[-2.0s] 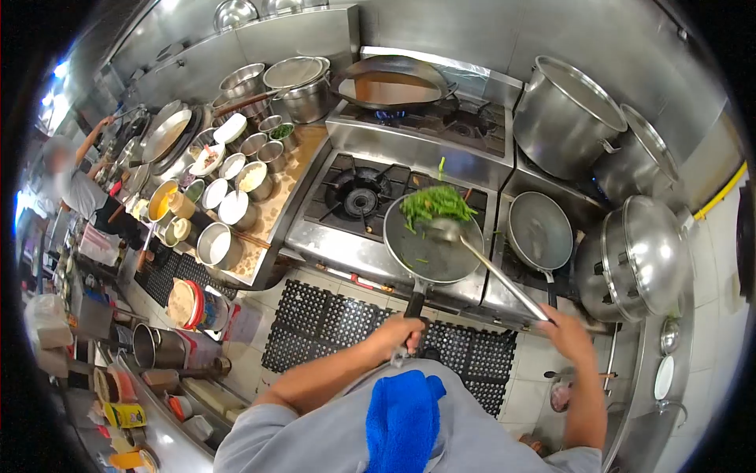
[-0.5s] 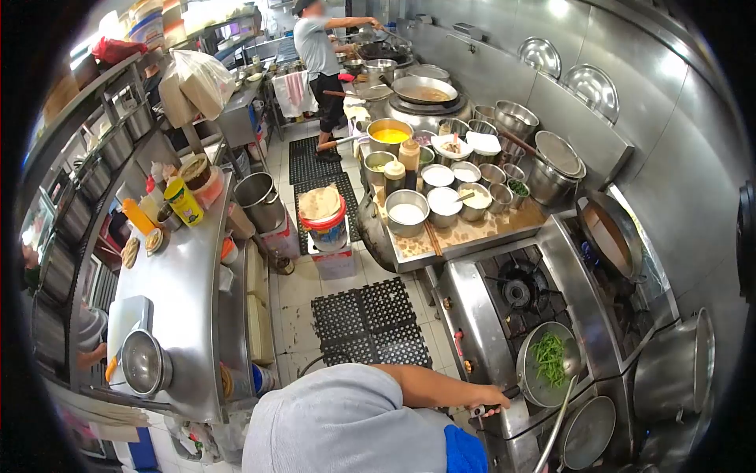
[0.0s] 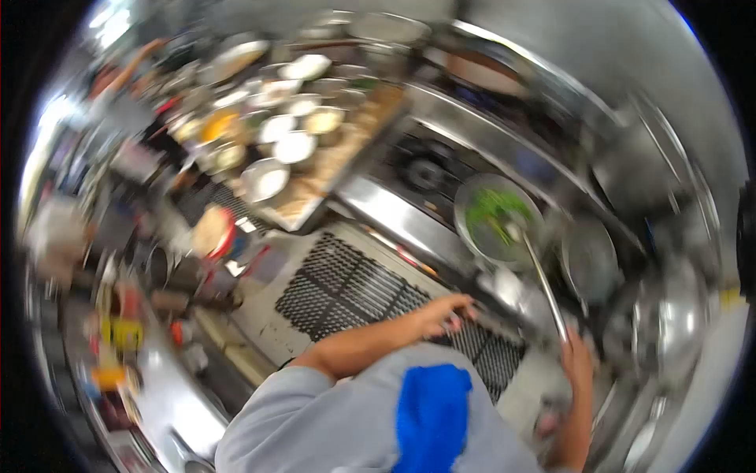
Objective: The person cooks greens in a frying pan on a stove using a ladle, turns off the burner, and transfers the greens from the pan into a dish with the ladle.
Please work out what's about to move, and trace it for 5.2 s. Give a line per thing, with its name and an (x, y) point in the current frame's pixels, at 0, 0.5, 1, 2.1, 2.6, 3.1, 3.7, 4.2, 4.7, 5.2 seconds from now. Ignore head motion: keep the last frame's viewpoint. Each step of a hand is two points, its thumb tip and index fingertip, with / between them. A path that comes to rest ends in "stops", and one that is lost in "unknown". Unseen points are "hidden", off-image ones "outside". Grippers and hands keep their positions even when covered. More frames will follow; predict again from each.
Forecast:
grey frying pan with black handle: (497, 221) (508, 223) (508, 223) (509, 223) (509, 225) (509, 224) (511, 224) (527, 212) (517, 204) (510, 221)
long steel ladle: (541, 278) (543, 269) (537, 268) (531, 264) (524, 278) (530, 280) (514, 268) (560, 253) (565, 260) (551, 260)
stir-fried greens: (493, 213) (504, 219) (502, 225) (505, 236) (507, 229) (507, 226) (511, 230) (525, 208) (519, 191) (512, 183)
left hand: (468, 299)/(470, 306) (469, 301)/(471, 304) (470, 302)/(472, 304) (471, 303)/(470, 303) (469, 304)/(468, 306) (469, 304)/(468, 305) (474, 302)/(471, 300) (500, 283)/(493, 286) (482, 298)/(475, 302) (475, 312)/(467, 319)
right hand: (563, 343)/(567, 327) (553, 338)/(558, 326) (542, 323)/(548, 312) (553, 345)/(555, 334) (538, 341)/(545, 327) (543, 351)/(546, 340) (527, 337)/(535, 325) (592, 319)/(595, 303) (586, 339)/(592, 324) (569, 344)/(582, 323)

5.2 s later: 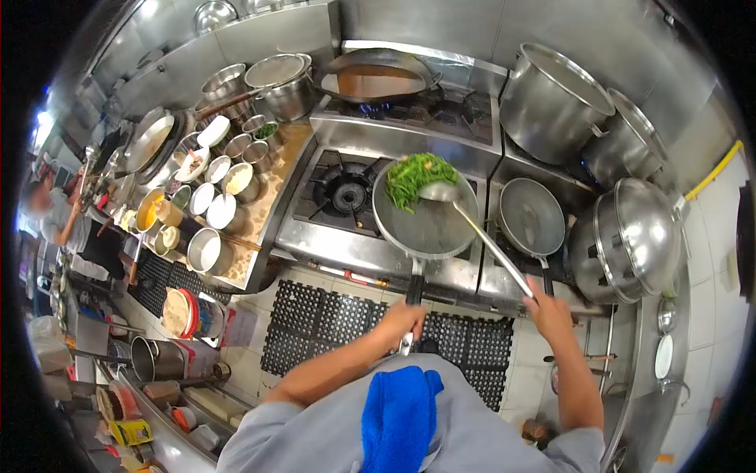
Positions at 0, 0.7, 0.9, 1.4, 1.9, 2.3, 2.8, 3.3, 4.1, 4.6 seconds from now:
long steel ladle: (481, 233) (482, 248) (479, 244) (484, 260) (476, 263) (478, 259) (489, 240) (482, 238) (482, 233) (467, 241)
stir-fried greens: (417, 177) (422, 203) (421, 186) (417, 207) (417, 214) (409, 218) (426, 206) stops
left hand: (423, 307)/(418, 316) (420, 283)/(415, 290) (419, 315)/(413, 322) (414, 304)/(407, 310) (413, 291)/(406, 299) (419, 303)/(413, 307) (419, 285)/(418, 289) (425, 283)/(427, 288) (376, 291)/(396, 296) (374, 281)/(386, 281)
right hand: (531, 302)/(536, 278) (536, 303)/(536, 282) (536, 306)/(539, 285) (543, 309)/(543, 285) (537, 308)/(535, 286) (526, 327)/(528, 308) (508, 317)/(511, 302) (504, 310)/(507, 297) (509, 297)/(510, 286) (488, 295)/(494, 289)

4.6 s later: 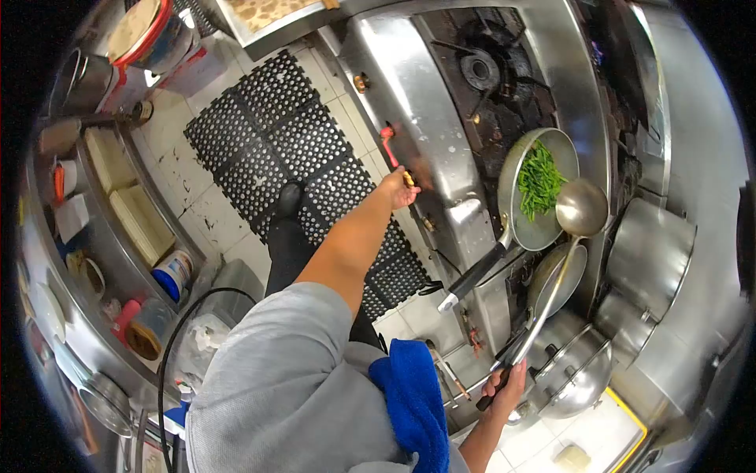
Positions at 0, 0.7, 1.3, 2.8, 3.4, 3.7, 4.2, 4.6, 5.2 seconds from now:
grey frying pan with black handle: (537, 189) (537, 189) (537, 189) (285, 419) (188, 406) (199, 388) (194, 330) (188, 314) (103, 371)
long steel ladle: (552, 293) (541, 265) (538, 268) (402, 424) (286, 392) (296, 377) (259, 351) (269, 413) (139, 390)
stir-fried greens: (539, 180) (539, 180) (539, 180) (282, 445) (168, 410) (184, 402) (178, 356) (179, 372) (95, 401)
brass burner valve knob: (408, 179) (408, 182) (406, 178) (409, 210) (409, 210) (409, 210) (409, 210) (409, 210) hidden
left hand: (401, 166)/(413, 181) (411, 170)/(412, 179) (409, 177)/(412, 192) (324, 441)/(319, 449) (287, 429)/(288, 437) (295, 420)/(292, 423) (301, 378)/(302, 380) (284, 348)/(290, 353) (193, 409)/(198, 417)
right hand: (520, 364)/(520, 350) (513, 347)/(511, 333) (510, 348)/(509, 333) (481, 433)/(483, 425) (409, 404)/(397, 396) (418, 397)/(409, 382) (320, 379)/(309, 362) (326, 417)/(329, 417) (201, 409)/(198, 406)

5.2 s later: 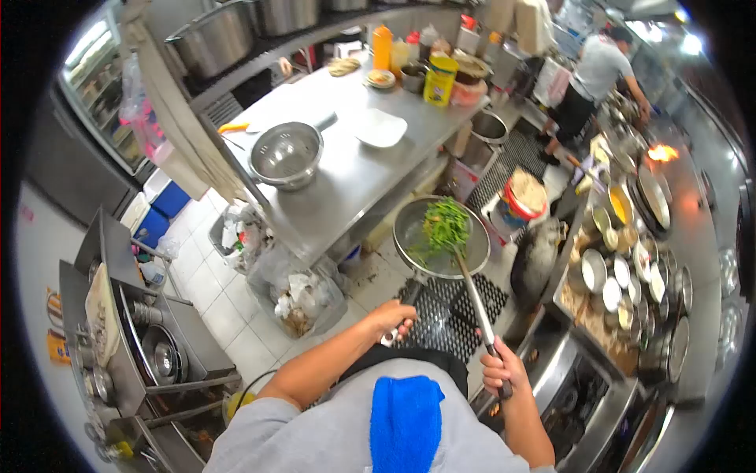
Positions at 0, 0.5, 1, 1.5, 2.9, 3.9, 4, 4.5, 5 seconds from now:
grey frying pan with black handle: (441, 238) (432, 203) (409, 197) (377, 208) (364, 183) (379, 130) (381, 124) (355, 94) (358, 69)
long steel ladle: (470, 287) (478, 169) (445, 133) (430, 141) (460, 128) (425, 149) (429, 171) (407, 127) (420, 83)
stir-fried greens: (444, 226) (435, 116) (397, 102) (388, 127) (401, 120) stops
left hand: (417, 316)/(409, 319) (416, 304)/(407, 312) (439, 318)/(433, 324) (428, 334)/(422, 336) (402, 299)/(396, 304) (402, 245)/(394, 247) (399, 240)/(390, 243) (357, 203)/(350, 206) (362, 170)/(355, 174)
right hand: (500, 338)/(483, 334) (530, 218)/(508, 215) (481, 158)/(471, 159) (472, 184)/(468, 169) (513, 188)/(504, 173) (487, 209)/(482, 182) (506, 215)/(496, 190) (485, 158)/(472, 137) (472, 124)/(467, 106)

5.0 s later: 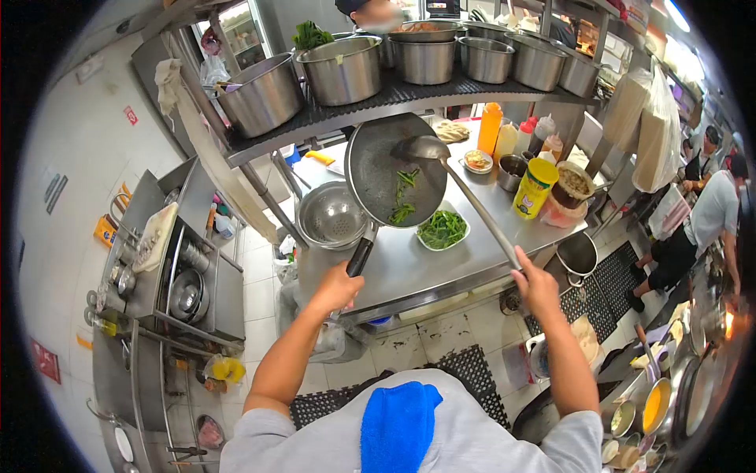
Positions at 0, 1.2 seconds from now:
grey frying pan with black handle: (397, 169) (416, 171)
long steel ladle: (475, 202) (498, 245)
left hand: (360, 281)/(356, 279) (379, 272)/(368, 265)
right hand: (514, 276)/(519, 251) (553, 303)/(553, 279)

